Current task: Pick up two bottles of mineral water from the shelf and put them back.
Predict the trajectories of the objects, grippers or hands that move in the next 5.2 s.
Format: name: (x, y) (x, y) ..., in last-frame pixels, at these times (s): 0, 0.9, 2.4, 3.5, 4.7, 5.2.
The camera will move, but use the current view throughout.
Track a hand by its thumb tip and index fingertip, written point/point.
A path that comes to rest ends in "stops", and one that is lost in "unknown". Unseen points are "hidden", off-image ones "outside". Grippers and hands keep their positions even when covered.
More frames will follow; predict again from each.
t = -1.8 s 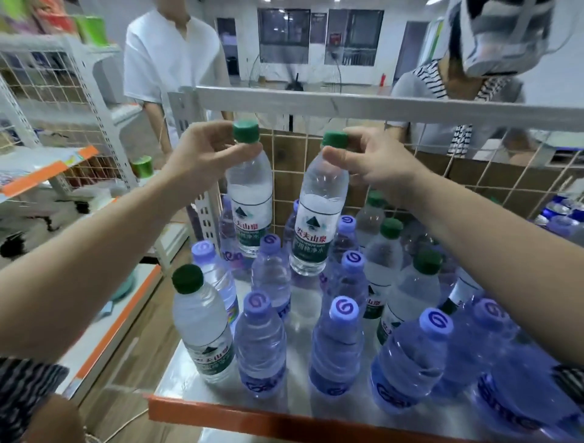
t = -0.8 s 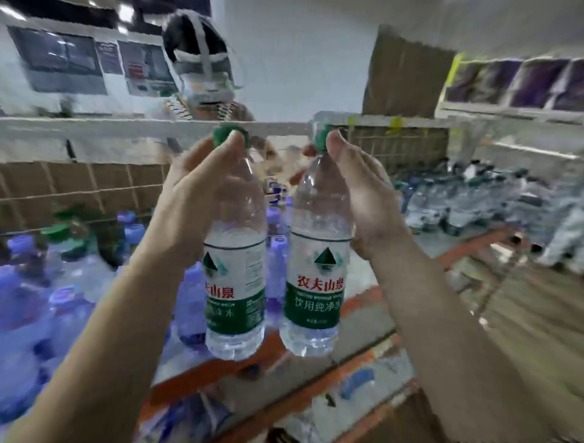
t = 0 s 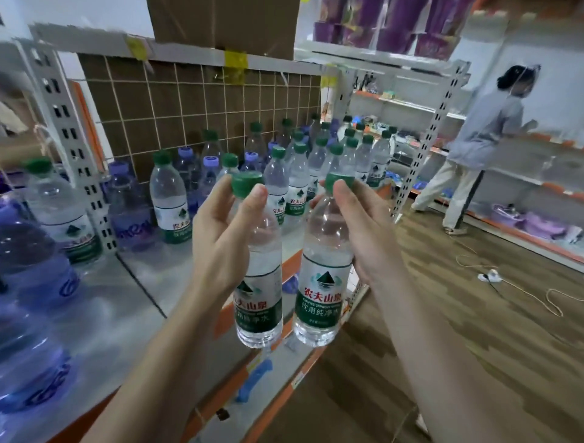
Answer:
green-capped water bottle: (255, 265) (299, 196) (299, 203) (299, 203) hidden hidden
green-capped water bottle: (325, 265) (316, 190) (318, 190) (318, 190) hidden hidden
purple Ganten water bottle: hidden (208, 186) (208, 186) (240, 78) outside hidden
purple Ganten water bottle: hidden (286, 155) (254, 182) (286, 73) (215, 352) hidden
left hand: (262, 182)/(249, 176) (306, 161)/(304, 165) (219, 155)/(213, 154) (233, 18)/(235, 36) (55, 428)/(82, 423) unknown
right hand: (332, 179)/(321, 193) (319, 163)/(307, 162) (252, 165)/(238, 164) (285, 21)/(276, 31) (137, 275)/(118, 316) unknown

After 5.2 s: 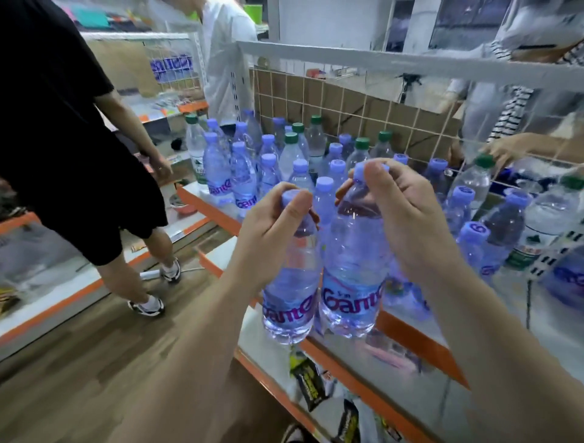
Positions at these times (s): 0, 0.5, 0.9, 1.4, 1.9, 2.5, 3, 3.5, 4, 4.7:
purple Ganten water bottle: (291, 271) (237, 112) (214, 69) (208, 62) (224, 94) (238, 120) (240, 109) (240, 109) hidden hidden
purple Ganten water bottle: (355, 256) (288, 90) (257, 73) (260, 101) (264, 141) (265, 153) (265, 153) (265, 153) (265, 153) hidden
green-capped water bottle: hidden hidden (293, 155) (293, 155) (293, 155) (293, 155) (293, 155) (294, 157) (285, 87) (373, 144)
green-capped water bottle: hidden hidden (293, 170) (293, 170) (293, 170) (293, 170) (293, 170) (295, 166) (310, 97) (443, 171)
left hand: (308, 188)/(312, 208) (240, 43)/(248, 61) (225, 18)/(231, 34) (237, 31)/(241, 43) (259, 83)/(263, 92) (261, 126)/(263, 123) (293, 125)/(302, 123) (302, 141)/(299, 137) (298, 39)/(306, 44) (429, 8)/(454, 43)
right hand: (367, 162)/(350, 179) (295, 2)/(289, 30) (265, 9)/(263, 25) (261, 60)/(270, 72) (264, 116)/(277, 122) (281, 101)/(286, 103) (290, 133)/(297, 138) (286, 148)/(292, 144) (319, 35)/(323, 45) (520, 18)/(497, 33)

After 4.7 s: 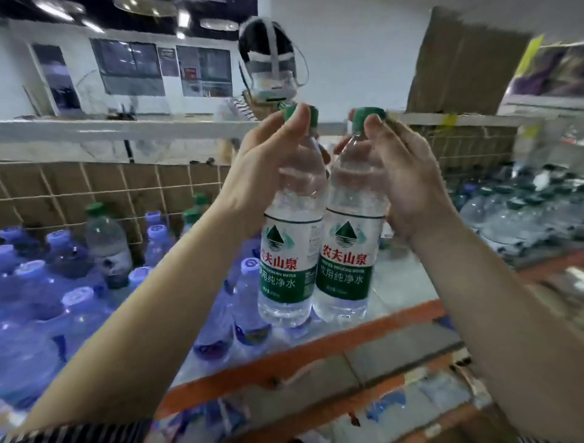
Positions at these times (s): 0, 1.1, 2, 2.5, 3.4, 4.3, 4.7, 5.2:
green-capped water bottle: (292, 224) (452, 236) (445, 242) (444, 244) (444, 244) (444, 244) (444, 244) hidden
green-capped water bottle: (351, 222) (477, 237) (467, 233) (468, 234) (468, 234) (468, 234) (468, 234) hidden
purple Ganten bottle with colorful label: hidden (369, 208) (369, 208) (369, 208) (372, 210) (426, 162) (502, 170) (491, 261)
purple Ganten water bottle: hidden (398, 200) (398, 200) (398, 200) (400, 205) (458, 135) (518, 147) (501, 231)
left hand: (304, 111)/(317, 133) (474, 199)/(469, 202) (467, 205)/(456, 211) (432, 180)/(430, 189) (372, 195)/(358, 188) (416, 125)/(404, 131) (482, 117)/(472, 129) (456, 194)/(452, 204)
right hand: (367, 121)/(348, 127) (489, 205)/(484, 194) (475, 205)/(469, 191) (474, 162)/(462, 162) (391, 194)/(403, 188) (467, 95)/(459, 102) (523, 93)/(516, 105) (484, 170)/(467, 182)

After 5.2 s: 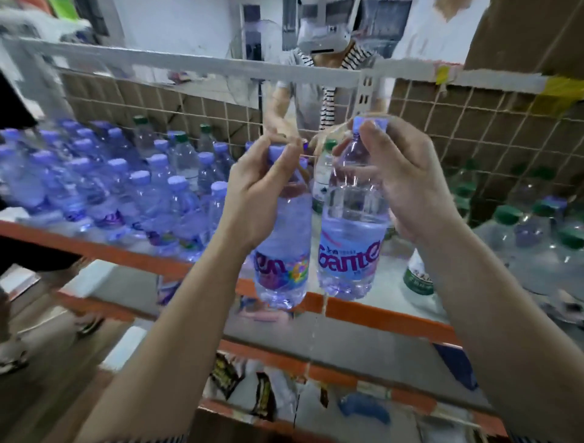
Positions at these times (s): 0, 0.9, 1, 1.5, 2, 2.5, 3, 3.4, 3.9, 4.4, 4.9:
purple Ganten bottle with colorful label: (283, 230) (9, 129) (13, 100) (52, 86) (87, 121) (126, 154) (139, 166) stops
purple Ganten water bottle: (354, 215) (61, 111) (67, 87) (95, 99) (114, 140) (127, 164) (125, 168) stops
green-capped water bottle: hidden hidden hidden hidden hidden (48, 94) (48, 94) (48, 94) (43, 96) (8, 78) outside
left hand: (296, 146)/(299, 160) outside/(2, 63) outside (33, 29)/(44, 38) (85, 78)/(94, 84) (124, 135)/(127, 127) (136, 149)/(143, 140) (98, 115)/(102, 113) (43, 103)/(46, 101) outside outside
right hand: (360, 126)/(345, 142) (45, 33)/(45, 46) (55, 8)/(54, 24) (86, 49)/(97, 55) (104, 108)/(126, 115) (123, 147)/(134, 143) (118, 152)/(129, 151) (130, 114)/(147, 115) (125, 105)/(140, 105) (99, 67)/(115, 64) (69, 28)/(89, 30)

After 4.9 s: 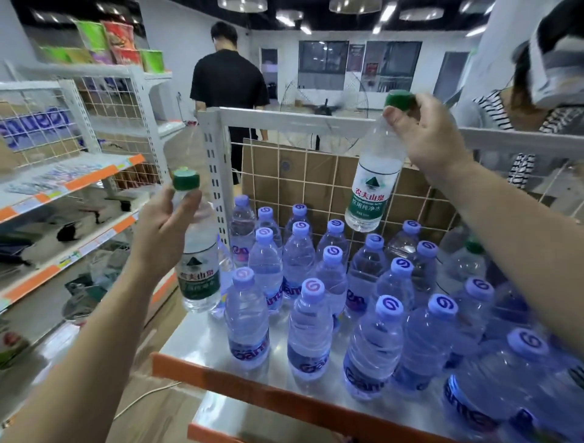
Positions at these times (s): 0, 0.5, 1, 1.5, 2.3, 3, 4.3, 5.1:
green-capped water bottle: (196, 245) (266, 206) (525, 385) outside outside outside outside outside
green-capped water bottle: (377, 166) (387, 194) outside hidden outside outside outside outside
left hand: (198, 189)/(204, 191) (285, 104)/(297, 134) (571, 267)/(570, 310) outside outside outside outside outside
right hand: (383, 106)/(386, 105) (421, 76)/(404, 102) outside outside outside outside outside outside

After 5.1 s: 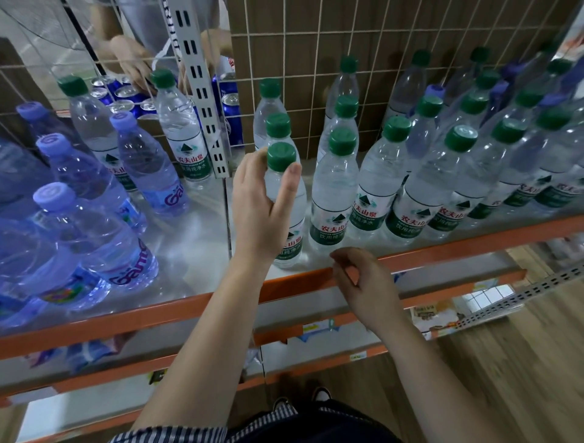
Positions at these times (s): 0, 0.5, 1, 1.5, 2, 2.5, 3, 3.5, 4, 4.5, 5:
purple Ganten water bottle: (432, 99) (432, 99) (432, 99) (432, 99) (433, 118) (492, 11) outside outside outside (202, 421) (141, 323)
purple Ganten water bottle: (494, 99) (494, 99) (494, 99) (494, 99) (494, 113) (558, 14) outside outside (446, 397) (270, 359) (169, 204)
left hand: (291, 162)/(287, 158) (371, 113)/(361, 108) (565, 52)/(538, 56) (489, 61)/(466, 62) (442, 108)/(427, 99) outside outside outside (361, 370)/(340, 387) (151, 330)/(170, 340) (97, 242)/(120, 254)
right hand: (336, 265)/(330, 253) (422, 184)/(415, 174) outside (518, 75)/(504, 69) (491, 100)/(490, 89) outside outside outside (391, 291)/(403, 327) (233, 276)/(220, 272) (138, 153)/(142, 155)

